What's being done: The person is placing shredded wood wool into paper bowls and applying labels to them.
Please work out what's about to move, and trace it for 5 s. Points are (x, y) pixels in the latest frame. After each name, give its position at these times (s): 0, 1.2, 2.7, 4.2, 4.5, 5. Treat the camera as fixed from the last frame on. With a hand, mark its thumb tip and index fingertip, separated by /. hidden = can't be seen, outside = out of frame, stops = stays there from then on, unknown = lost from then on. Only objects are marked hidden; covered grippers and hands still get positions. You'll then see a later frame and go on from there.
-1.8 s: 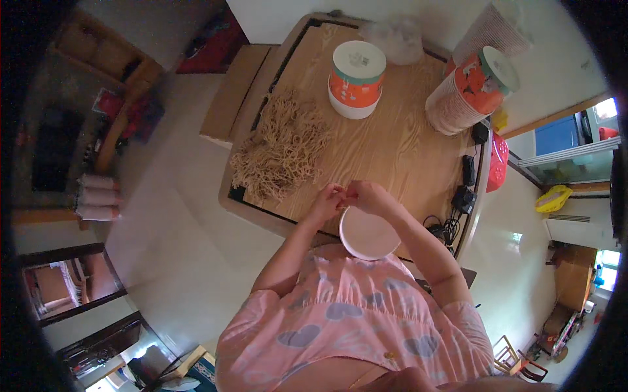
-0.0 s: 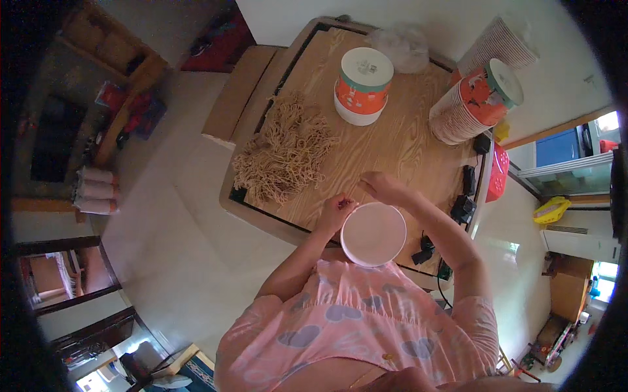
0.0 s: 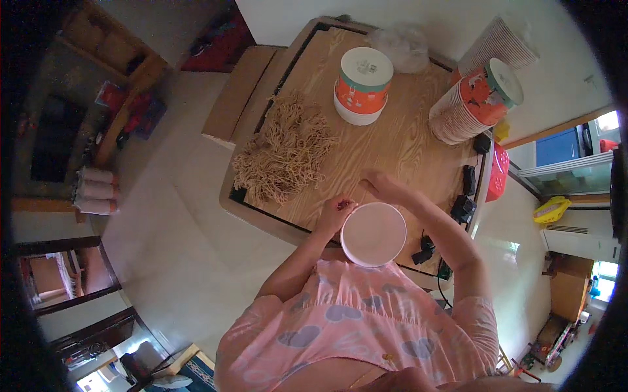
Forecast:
piece of tan twine: (354, 193) (349, 195) (353, 200) (347, 198) stops
left hand: (356, 204)/(355, 204) (350, 203)/(355, 198) (347, 197)/(350, 197) (342, 200)/(341, 199) stops
right hand: (362, 188)/(362, 183) (358, 191)/(358, 190) (362, 206)/(359, 199) (353, 203)/(352, 195) (352, 203)/(353, 196) (347, 207)/(351, 204)

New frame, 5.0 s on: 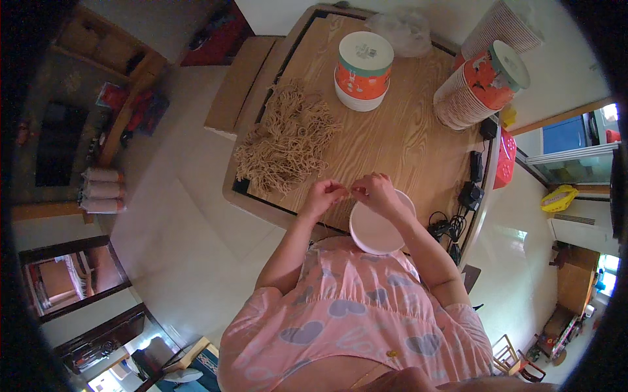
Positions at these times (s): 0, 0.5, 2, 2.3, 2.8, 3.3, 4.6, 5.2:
orange and white paper bowl: (380, 222) (381, 224) (381, 223) (382, 221) (382, 221) (371, 220) (369, 221) (364, 212)
piece of tan twine: (350, 190) (350, 191) (358, 183) (365, 176) (361, 175) (362, 173) (368, 181) (366, 201)
left hand: (344, 190)/(344, 190) (347, 191)/(347, 189) (352, 180)/(352, 177) (361, 174)/(359, 172) (356, 174)/(354, 171) (355, 166)/(354, 164) (366, 181)/(370, 174) (360, 204)/(361, 200)
right hand: (352, 195)/(356, 192) (354, 194)/(360, 191) (363, 184)/(364, 183) (366, 176)/(368, 180) (363, 180)/(367, 182) (366, 175)/(367, 182) (369, 184)/(369, 189) (371, 209)/(370, 204)

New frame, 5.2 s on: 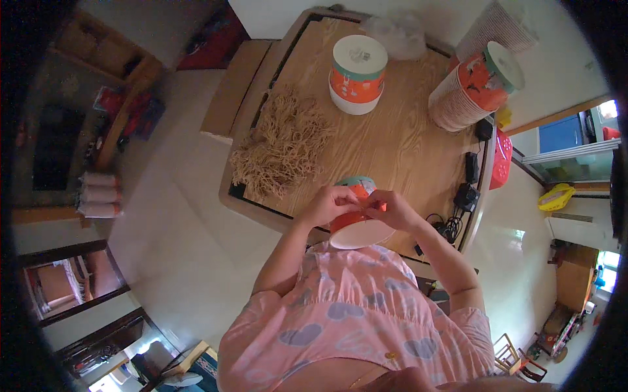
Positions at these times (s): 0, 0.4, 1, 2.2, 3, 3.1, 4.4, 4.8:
orange and white paper bowl: (359, 216) (361, 214) (358, 213) (358, 212) (343, 190) (353, 201) (349, 205) (350, 205)
piece of tan twine: (361, 205) (363, 198) (361, 197) (360, 196) (346, 196) (347, 199) stops
left hand: (355, 208)/(357, 204) (358, 195)/(358, 193) (357, 192)/(357, 189) (357, 204)/(355, 201) (340, 200)/(340, 191) (342, 202)/(344, 190) (343, 198)/(344, 191) (344, 194)/(343, 189)
right hand: (366, 212)/(365, 208) (366, 210)/(367, 206) (361, 205)/(364, 205) (362, 191)/(363, 192) (366, 189)/(370, 185) (362, 192)/(366, 186) (356, 209)/(359, 207) (356, 209)/(360, 208)

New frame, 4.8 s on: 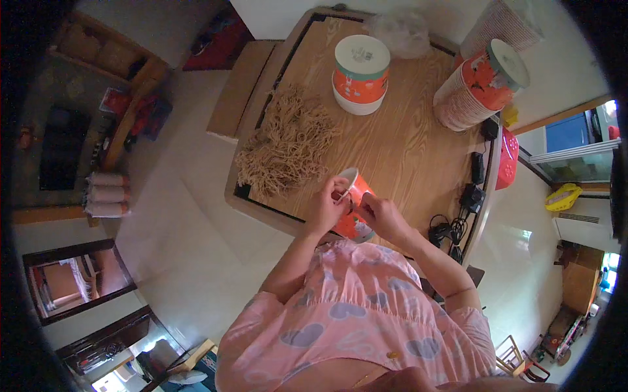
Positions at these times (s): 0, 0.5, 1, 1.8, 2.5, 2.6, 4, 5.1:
orange and white paper bowl: (353, 206) (352, 205) (352, 212) (372, 206) (374, 214) (374, 214) (391, 225) (391, 225)
piece of tan twine: (352, 204) (355, 204) (356, 203) (398, 216) (389, 172) (386, 169) (379, 190) (382, 202)
left hand: (348, 195)/(347, 190) (349, 195)/(348, 191) (348, 194)/(348, 190) (351, 233)/(351, 231) (369, 219)/(366, 208) (365, 207)/(361, 196) (374, 187)/(375, 183) (377, 207)/(378, 206)
right hand: (359, 210)/(363, 208) (361, 212)/(361, 209) (360, 213)/(367, 211) (448, 199)/(452, 199) (414, 140)/(411, 145) (411, 142)/(408, 146) (384, 199)/(388, 190) (387, 204)/(387, 198)

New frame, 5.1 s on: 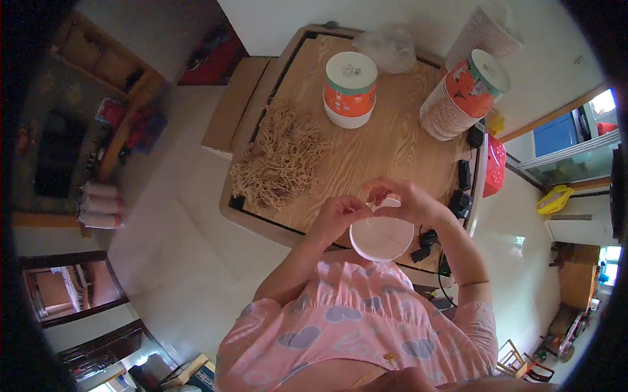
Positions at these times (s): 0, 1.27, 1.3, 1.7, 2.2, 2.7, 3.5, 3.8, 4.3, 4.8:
piece of tan twine: (371, 207) (367, 204) (367, 204) (369, 198) (355, 188) (364, 201) (371, 203) stops
left hand: (367, 212)/(368, 211) (363, 204)/(363, 206) (363, 204)/(364, 206) (366, 205)/(366, 203) (349, 188)/(351, 182) (354, 193)/(357, 191) (361, 199)/(365, 197) (364, 200)/(368, 196) (362, 200)/(368, 196) (363, 204)/(369, 202)
right hand: (376, 208)/(375, 202) (377, 205)/(376, 198) (378, 204)/(376, 198) (373, 201)/(376, 197) (360, 191)/(359, 186) (373, 208)/(373, 211) stops

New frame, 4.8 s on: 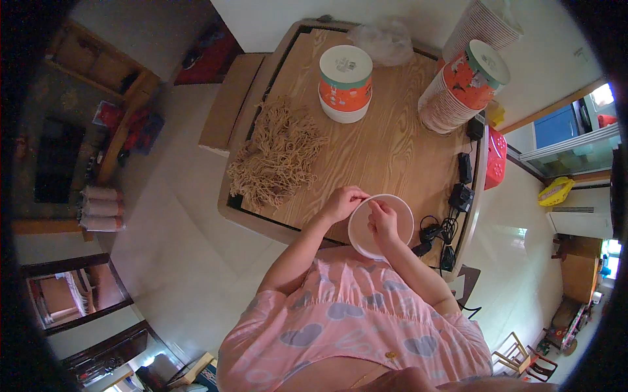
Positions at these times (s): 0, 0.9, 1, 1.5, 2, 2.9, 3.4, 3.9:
orange and white paper bowl: (380, 226) (389, 207) (389, 207) (388, 209) (391, 209) (387, 228) stops
piece of tan twine: (370, 200) (355, 206) (354, 203) (360, 199) (354, 206) (367, 199) (365, 194) (366, 194)
left hand: (362, 200)/(367, 197) (350, 198)/(352, 198) (351, 205)/(354, 204) (351, 201)/(355, 203) (352, 200)/(355, 205) (366, 202)/(367, 200) stops
right hand: (372, 202)/(370, 204) (345, 232)/(342, 223) (352, 202)/(353, 195) (377, 185)/(373, 172) (356, 222)/(355, 217) (367, 196)/(369, 195) (369, 192)/(366, 188) (366, 192)/(370, 188)

